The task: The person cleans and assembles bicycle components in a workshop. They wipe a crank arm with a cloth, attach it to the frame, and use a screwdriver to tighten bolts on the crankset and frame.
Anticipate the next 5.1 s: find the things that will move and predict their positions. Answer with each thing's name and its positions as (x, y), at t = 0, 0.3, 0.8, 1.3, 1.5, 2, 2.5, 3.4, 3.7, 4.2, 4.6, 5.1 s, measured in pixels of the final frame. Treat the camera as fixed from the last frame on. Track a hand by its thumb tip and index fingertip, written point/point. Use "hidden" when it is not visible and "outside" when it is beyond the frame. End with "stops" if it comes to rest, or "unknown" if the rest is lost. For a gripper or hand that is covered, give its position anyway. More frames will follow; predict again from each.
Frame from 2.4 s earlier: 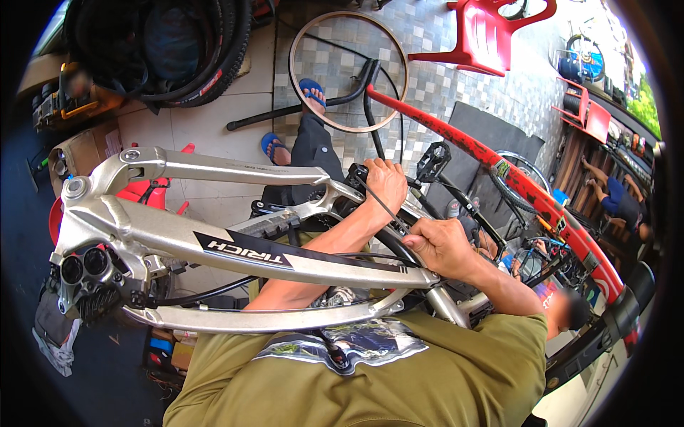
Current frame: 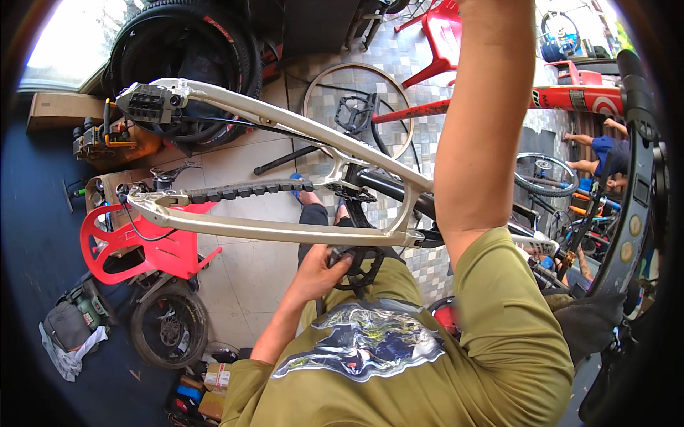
silver bicycle frame: (358, 192) (352, 186) (354, 183) (354, 182) (355, 182) (355, 182) (350, 180) (329, 185) (321, 184) (314, 204) (317, 220) (317, 221)
long metal hex key: hidden hidden hidden hidden hidden hidden hidden (350, 27) (376, 71) (414, 154) (390, 155) (387, 156)
black crank arm with pedal: (357, 126) (362, 125) (371, 124) (371, 125) (371, 125) (368, 125) (368, 125) (320, 129) (316, 126) (321, 130) stops
left hand: (350, 256)/(349, 239) (360, 247)/(358, 221) (338, 228)/(353, 218) (344, 232)/(358, 219) (347, 231)/(355, 221) (343, 231)/(352, 220) (348, 230)/(357, 219) (321, 240)/(327, 225) (317, 192)/(328, 186) (406, 178)/(415, 166) (397, 190)/(407, 174) (388, 191)/(401, 175)

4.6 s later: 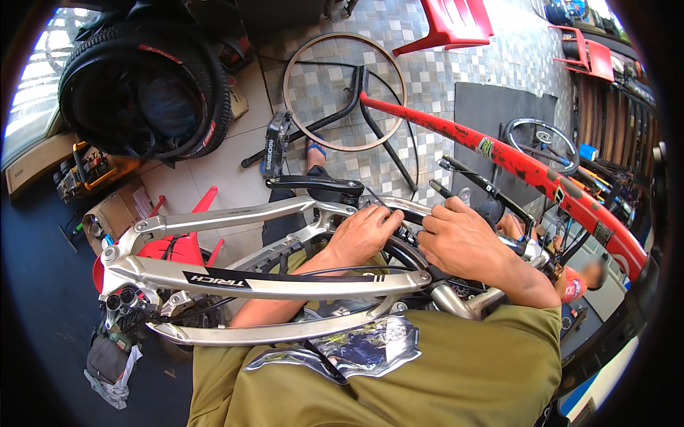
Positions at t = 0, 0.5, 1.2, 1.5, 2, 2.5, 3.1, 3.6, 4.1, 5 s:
long metal hex key: (378, 201) (376, 203) (375, 201) (399, 218) (400, 220) (408, 213) (412, 232) (383, 209) (429, 155) (419, 142)
left hand: (387, 232)/(397, 216) (378, 232)/(391, 216) (380, 229)/(390, 210) (381, 221)/(391, 206) (382, 223)/(393, 208) (380, 224)/(391, 206) (395, 217)/(406, 207) (339, 188)/(319, 168) (342, 192)/(322, 168) (345, 191)/(323, 172)
right hand: (427, 250)/(433, 244) (422, 252)/(426, 248) (425, 246)/(426, 237) (416, 239)/(417, 225) (413, 236)/(404, 216) (401, 229)/(404, 221) (415, 229)/(396, 208) (393, 212)/(396, 204) (384, 212)/(391, 203) (383, 211)/(392, 195)

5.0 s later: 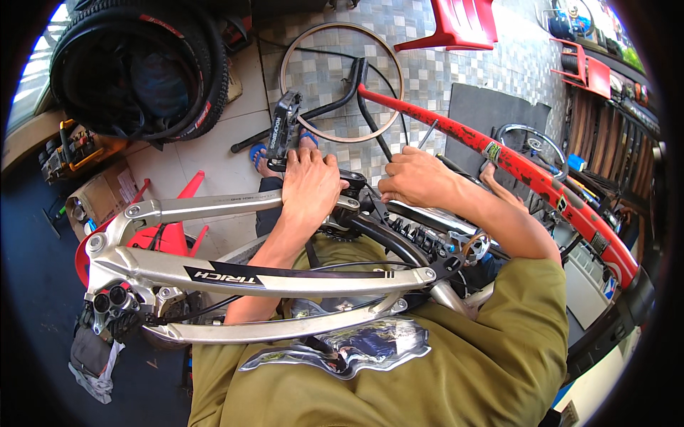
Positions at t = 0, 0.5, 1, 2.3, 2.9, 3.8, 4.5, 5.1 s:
long metal hex key: (424, 139) (398, 182) (374, 198) (386, 157) (404, 155) (427, 166) (395, 187) (376, 196)
right hand: (384, 206)/(392, 190) (388, 203)/(415, 178) (379, 203)/(382, 218) (377, 214)/(383, 209) (385, 213)/(391, 210) (375, 207)/(384, 202) (389, 201)/(417, 187) (383, 195)/(402, 218)

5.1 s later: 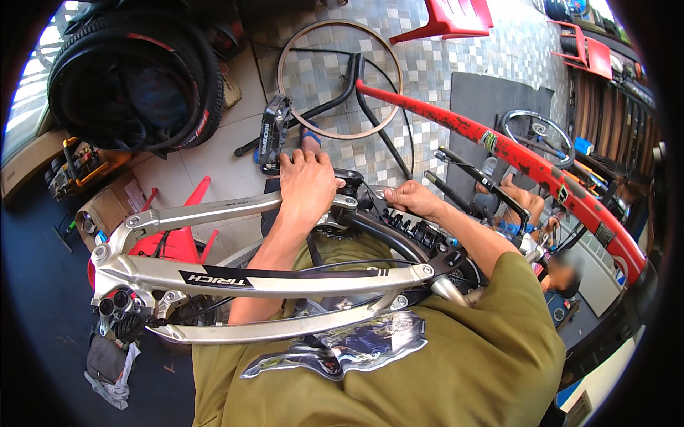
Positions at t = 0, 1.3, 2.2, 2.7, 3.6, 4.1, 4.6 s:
long metal hex key: (376, 192) (430, 165) (428, 155) (425, 149) (403, 178) (382, 192) (371, 191)
right hand: (382, 191)/(404, 212) (375, 202)/(386, 199) (373, 204)/(387, 198) (373, 201)/(387, 196) (397, 193)/(426, 172) (390, 194)/(411, 210) (377, 199)/(387, 202)

